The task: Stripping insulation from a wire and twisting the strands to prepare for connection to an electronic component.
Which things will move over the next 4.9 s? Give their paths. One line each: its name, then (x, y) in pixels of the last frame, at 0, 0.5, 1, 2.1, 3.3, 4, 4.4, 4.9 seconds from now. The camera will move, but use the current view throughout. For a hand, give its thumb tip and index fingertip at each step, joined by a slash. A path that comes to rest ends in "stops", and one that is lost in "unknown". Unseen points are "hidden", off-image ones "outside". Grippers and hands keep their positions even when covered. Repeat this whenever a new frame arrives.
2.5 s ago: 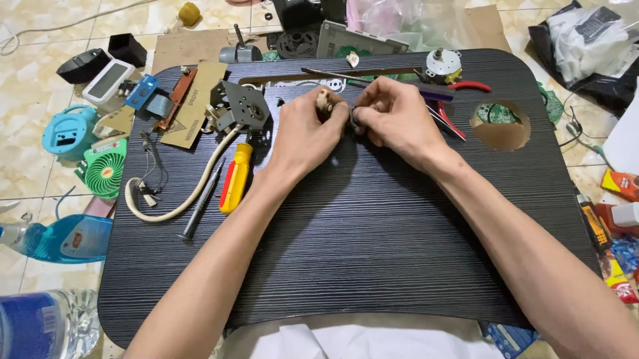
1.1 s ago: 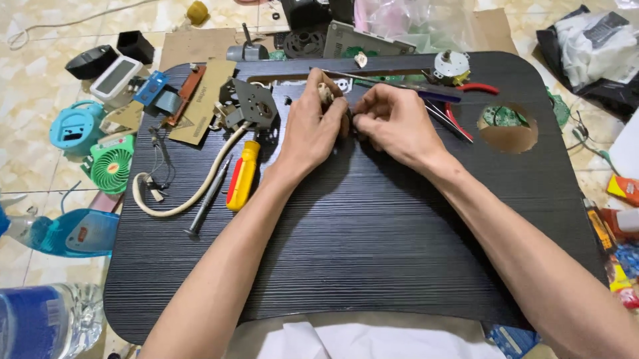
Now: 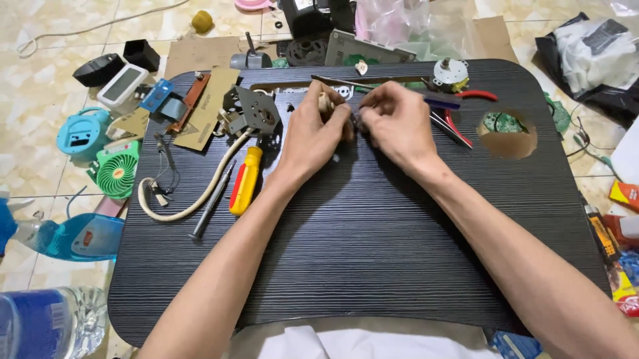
small metal bar with ring end: (355, 120) (365, 106) (364, 103) (362, 107) (325, 96) (354, 105) (361, 112) (354, 116)
small white tissue wad: hidden hidden hidden hidden hidden (382, 115) (384, 103) (375, 100)
left hand: (344, 109)/(342, 102) (361, 123)/(345, 113) (352, 101)/(367, 105) (353, 109)/(368, 103) (309, 86)/(323, 71) (358, 119)/(360, 80) (377, 118)/(372, 85) (370, 119)/(367, 91)
right hand: (367, 114)/(361, 105) (379, 105)/(383, 89) (376, 111)/(381, 91) (382, 99)/(386, 85) (379, 132)/(379, 121) (394, 107)/(391, 105) (400, 92)/(395, 92) (380, 123)/(384, 88)

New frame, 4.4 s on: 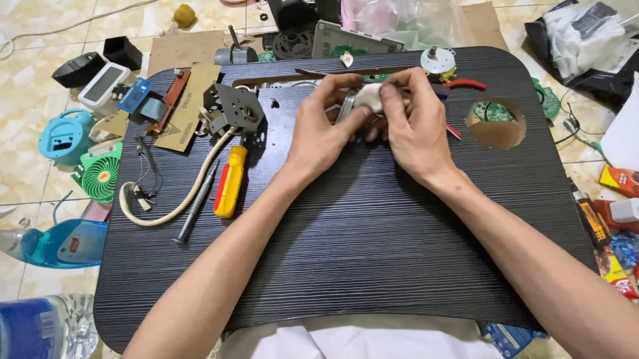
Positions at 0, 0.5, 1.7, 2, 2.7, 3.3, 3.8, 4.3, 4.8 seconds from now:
small metal bar with ring end: (346, 107) (340, 111) (362, 107) (356, 104) (361, 103) (364, 101) (376, 104) (359, 103) (362, 99)
small white tissue wad: (369, 97) (360, 94) (364, 89) (360, 92) (365, 85) (366, 87) (381, 89) (361, 96) (366, 88)
left hand: (363, 112)/(357, 78) (356, 113)/(352, 85) (369, 134)/(369, 89) (363, 123)/(357, 87) (361, 129)/(366, 94) (361, 133)/(350, 113) (374, 130)/(360, 96) (360, 117)/(373, 113) (354, 116)/(365, 115)
right hand: (384, 85)/(380, 85) (366, 118)/(369, 81) (372, 89)/(367, 79) (364, 101)/(357, 95) (379, 88)/(371, 73) (375, 93)/(374, 77) (383, 93)/(392, 83) (371, 96)/(364, 85) (378, 93)/(364, 91)

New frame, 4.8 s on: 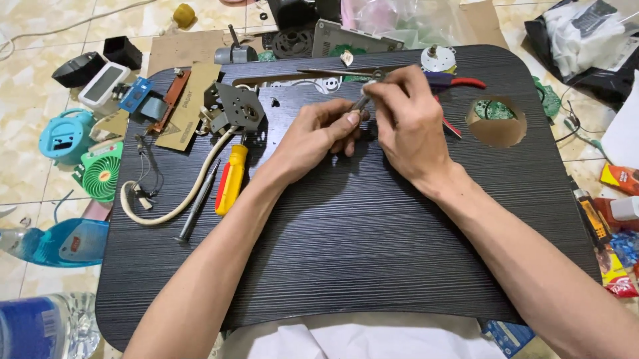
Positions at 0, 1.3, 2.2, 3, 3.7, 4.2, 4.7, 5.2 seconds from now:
small metal bar with ring end: (363, 99) (359, 90) (349, 47) (285, 77) (360, 99) (361, 93) stops
left hand: (355, 116)/(366, 115) (342, 103)/(352, 120) (339, 71)/(356, 78) (284, 101)/(303, 107) (346, 110)/(360, 122) (342, 109)/(359, 121) (338, 106)/(359, 120) (338, 105)/(358, 118)
right hand: (379, 93)/(366, 91) (380, 108)/(389, 83) (392, 96)/(386, 100) (334, 62)/(327, 66) (368, 109)/(360, 98) (366, 104)/(358, 95) (362, 118)/(355, 107) (363, 115)/(357, 106)

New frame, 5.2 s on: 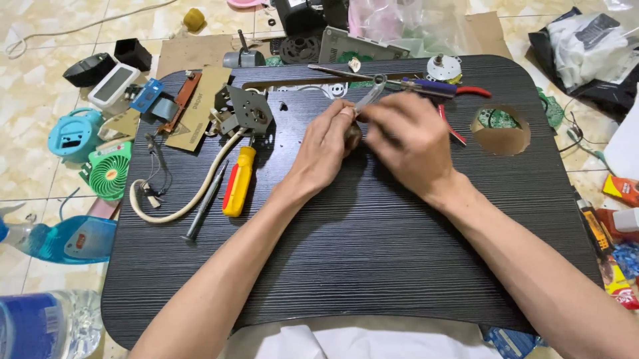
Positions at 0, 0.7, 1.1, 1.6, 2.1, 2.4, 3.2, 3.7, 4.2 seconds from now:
small metal bar with ring end: (369, 96) (367, 101) (367, 101) (369, 94) (367, 95) (366, 95) (363, 109) stops
left hand: (347, 109)/(366, 122) (352, 110)/(371, 121) (353, 108)/(371, 119) (349, 107)/(367, 119) (346, 109)/(365, 122) (343, 109)/(366, 122) (342, 114)/(358, 129) (340, 114)/(355, 131) (337, 114)/(353, 131)
right hand: (371, 119)/(365, 109) (378, 103)/(372, 95) (378, 101)/(372, 93) (367, 119)/(359, 109) (374, 114)/(367, 106) (371, 116)/(362, 106) (382, 108)/(375, 96) (382, 109)/(373, 100) (375, 118)/(365, 108)

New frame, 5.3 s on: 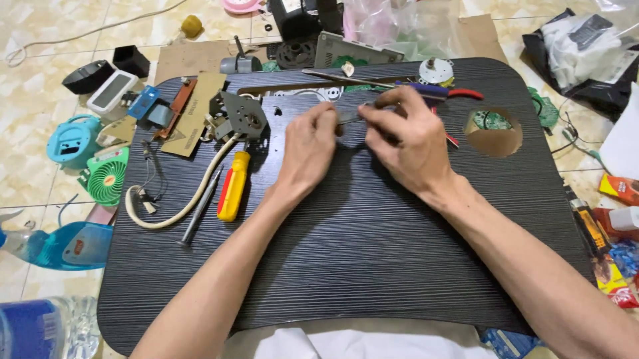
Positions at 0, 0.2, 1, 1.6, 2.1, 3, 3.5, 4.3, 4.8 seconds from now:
small metal bar with ring end: (351, 118) (345, 120) (344, 132) (355, 114) (358, 119) (358, 126) (358, 128) (358, 125) (359, 123)
beige component with round hole: hidden hidden (316, 106) (325, 92) (324, 95) (328, 98) stops
left hand: (333, 115)/(342, 136) (327, 105)/(338, 128) (339, 106)/(326, 128) (349, 101)/(338, 94) (345, 105)/(340, 102) (355, 108)/(348, 109) (353, 112)/(348, 112) stops
right hand: (368, 123)/(359, 112) (365, 120)/(359, 113) (358, 153)/(352, 151) (371, 110)/(368, 101) (370, 118)/(368, 106) (367, 124)/(368, 98) (369, 121)/(371, 106) (368, 118)/(375, 107) (369, 109)/(373, 101)

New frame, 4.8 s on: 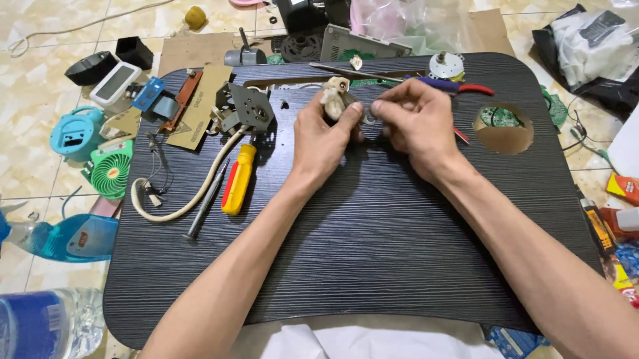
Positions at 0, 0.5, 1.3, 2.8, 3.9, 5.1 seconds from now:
right hand: (377, 104)/(381, 96) (367, 113)/(370, 106) (372, 104)/(377, 96) (372, 113)/(389, 96) (366, 121)/(387, 106) (370, 111)/(375, 102)

